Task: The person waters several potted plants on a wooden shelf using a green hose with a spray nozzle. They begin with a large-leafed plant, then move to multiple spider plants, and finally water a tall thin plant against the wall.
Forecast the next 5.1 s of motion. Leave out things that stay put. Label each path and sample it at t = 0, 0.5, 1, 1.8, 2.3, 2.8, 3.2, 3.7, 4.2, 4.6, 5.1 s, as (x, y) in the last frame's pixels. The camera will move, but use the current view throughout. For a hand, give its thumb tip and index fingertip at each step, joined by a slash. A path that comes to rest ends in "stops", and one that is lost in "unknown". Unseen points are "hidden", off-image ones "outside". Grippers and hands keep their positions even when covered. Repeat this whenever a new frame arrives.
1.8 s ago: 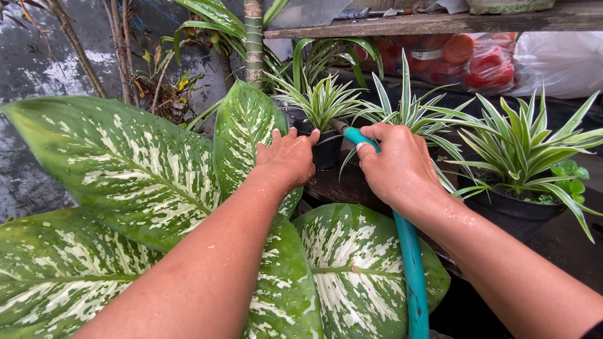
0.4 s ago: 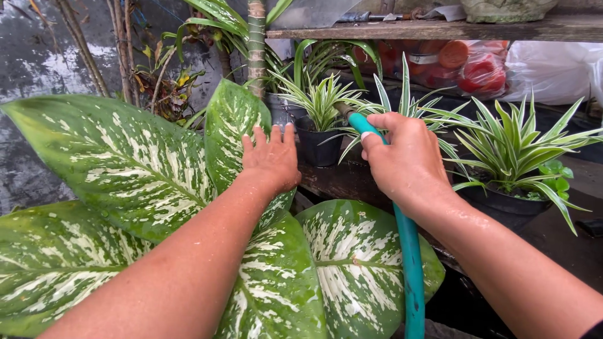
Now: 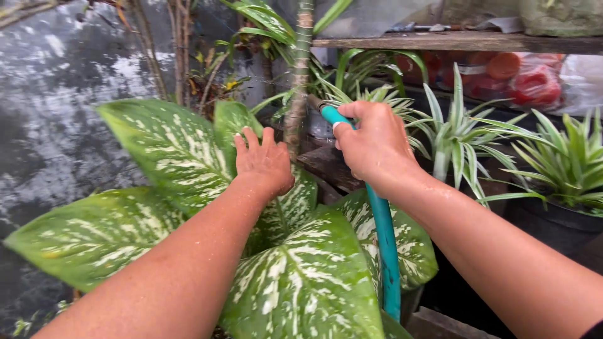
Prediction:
green garden hose with nozzle: (379, 207) (341, 180) (356, 184) (345, 186) (355, 187) (363, 201) (360, 208) (364, 209) (352, 220) (340, 235) (343, 253)
large-leafed variegated plant: (254, 221) (254, 216) (266, 218) (277, 215) (277, 215) (272, 214) (264, 219) (264, 217) (264, 221) (257, 222) (246, 222)
left hand: (288, 174)/(277, 149) (272, 171)/(282, 150) (288, 163)/(292, 156) (321, 94)/(322, 102) (328, 87)/(329, 93) (327, 145)/(330, 145) (294, 167)/(301, 149) (284, 165)/(282, 160) (264, 173)/(280, 133) (231, 165)/(201, 118) (233, 153)/(221, 103)
right hand: (342, 129)/(340, 115) (311, 119)/(318, 109) (331, 116)/(331, 123) (335, 109)/(329, 118) (345, 110)/(340, 116) (352, 131)/(340, 139) (347, 131)/(343, 135) (338, 137)/(335, 139) (319, 144)/(320, 144) (296, 156)/(298, 148) (293, 173)/(295, 165)

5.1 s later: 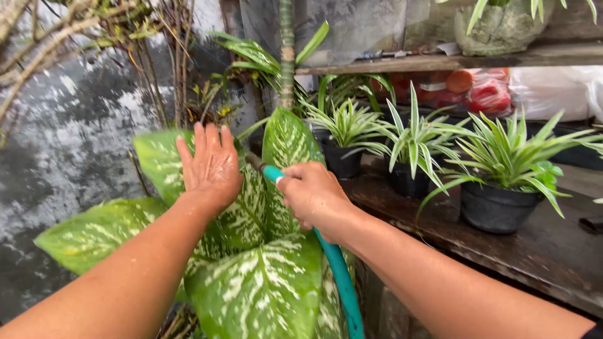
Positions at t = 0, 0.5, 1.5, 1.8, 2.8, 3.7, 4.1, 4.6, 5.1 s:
green garden hose with nozzle: (331, 251) (363, 302) outside outside outside outside outside outside outside
large-leafed variegated plant: (245, 231) (264, 227) (272, 252) (272, 244) (268, 250) (267, 250) (270, 251) (265, 253) (271, 253)
left hand: (232, 173)/(221, 130) (277, 234)/(260, 228) (267, 299)/(249, 297) (260, 279)/(245, 286) outside/(207, 338) (235, 336)/(213, 336) (236, 338)/outside outside (222, 338)/(188, 337)
right hand: (285, 185)/(286, 179) (318, 225)/(319, 218) (340, 300)/(337, 273) (342, 305)/(336, 275) (362, 291)/(353, 276) (357, 290)/(360, 262) (351, 287)/(352, 264) (307, 303)/(304, 279) (315, 295)/(318, 267)

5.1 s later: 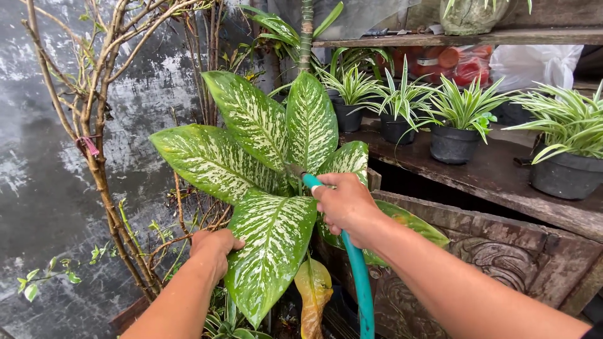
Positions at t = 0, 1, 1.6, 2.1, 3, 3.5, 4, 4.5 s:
green garden hose with nozzle: (353, 251) (367, 258) (367, 262) (368, 264) (361, 280) (373, 297) (411, 256) (461, 214)
large-leafed variegated plant: (281, 184) (282, 170) (279, 168) (273, 166) (276, 170) (282, 166) stops
left hand: (243, 243)/(216, 245) (246, 156)/(241, 143) (252, 148)/(241, 152) (228, 175)/(223, 178) (229, 178)/(236, 180) (242, 169)/(250, 162) (312, 143)/(322, 142) (378, 138)/(384, 138)
right hand: (318, 192)/(320, 180) (345, 190)/(348, 182) (330, 195)/(332, 188) (331, 195)/(333, 184) (329, 194)/(335, 181) (331, 202)/(336, 189) (371, 166)/(372, 159) (436, 140)/(438, 135)

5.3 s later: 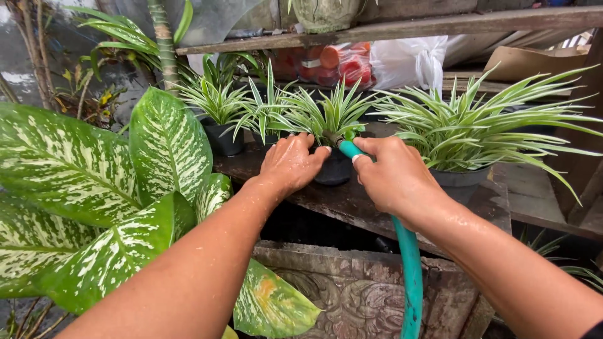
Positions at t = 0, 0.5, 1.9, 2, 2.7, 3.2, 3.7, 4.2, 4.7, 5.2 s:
green garden hose with nozzle: (406, 237) (406, 242) (422, 244) (422, 245) (422, 246) (418, 245) (415, 245) (412, 244) (417, 246) (419, 245)
left hand: (324, 149)/(313, 147) (322, 148)/(309, 154) (323, 149)/(301, 139) (323, 148)/(301, 138) (324, 150)/(304, 136) (329, 149)/(307, 136) (325, 150)/(304, 135) (325, 150)/(301, 134) (329, 150)/(305, 137) (329, 150)/(306, 138)
right hand: (367, 159)/(361, 142) (363, 159)/(355, 142) (375, 161)/(366, 143) (381, 158)/(372, 139) (374, 161)/(362, 142) (373, 161)/(362, 141) (371, 162)/(362, 142) (371, 161)/(361, 142) (374, 160)/(364, 143) (376, 157)/(367, 140)

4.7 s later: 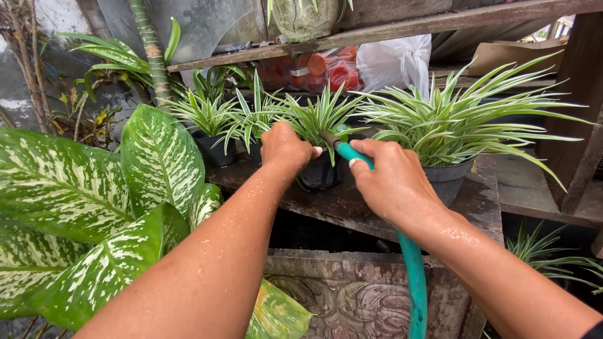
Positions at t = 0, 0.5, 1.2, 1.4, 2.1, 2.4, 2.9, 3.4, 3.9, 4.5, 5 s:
green garden hose with nozzle: (409, 245) (410, 244) (408, 244) (407, 242) (406, 238) (407, 243) (409, 245) (408, 244) (407, 247) (407, 247) (429, 247)
left hand: (320, 154)/(296, 143) (320, 154)/(297, 144) (318, 153)/(296, 143) (319, 152)/(298, 146) (323, 150)/(297, 138) (320, 153)/(295, 138) (318, 152)/(292, 138) (318, 153)/(296, 144) (318, 155)/(300, 147) (319, 154)/(300, 147) (316, 142)/(335, 123)
right hand: (361, 162)/(352, 146) (363, 159)/(354, 143) (363, 161)/(356, 144) (360, 158)/(354, 142) (359, 158)/(353, 140) (358, 161)/(349, 143) (359, 163)/(348, 146) (359, 163)/(349, 145) (361, 164)/(354, 147) (360, 166)/(353, 143) (373, 161)/(366, 139)

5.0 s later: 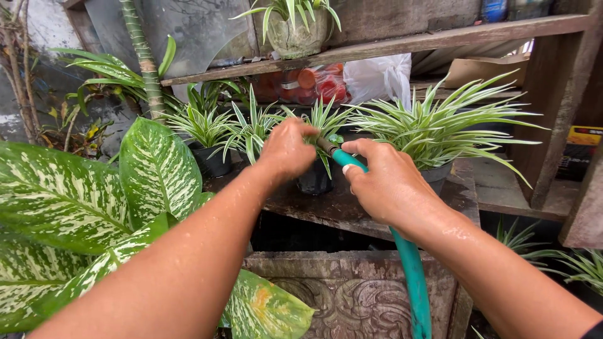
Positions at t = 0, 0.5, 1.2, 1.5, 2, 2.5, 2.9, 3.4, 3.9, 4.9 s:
green garden hose with nozzle: (405, 245) (395, 272) (472, 297) (560, 307) (541, 297) (508, 283) (517, 283) (517, 286) (504, 283) (529, 286)
left hand: (301, 151)/(318, 134) (275, 221)/(281, 206) (350, 127)/(367, 123) (428, 134)/(445, 108) (385, 148)/(397, 141) (385, 100)/(383, 85) (400, 157)/(410, 138) (352, 151)/(366, 148) (387, 132)/(402, 112) (417, 147)/(434, 134)
right hand: (353, 168)/(347, 148) (344, 185)/(344, 163) (430, 180)/(431, 154) (501, 185)/(493, 163) (488, 175)/(485, 147) (464, 173)/(461, 150) (467, 171)/(466, 145) (471, 173)/(470, 145) (451, 177)/(451, 151) (481, 177)/(479, 150)

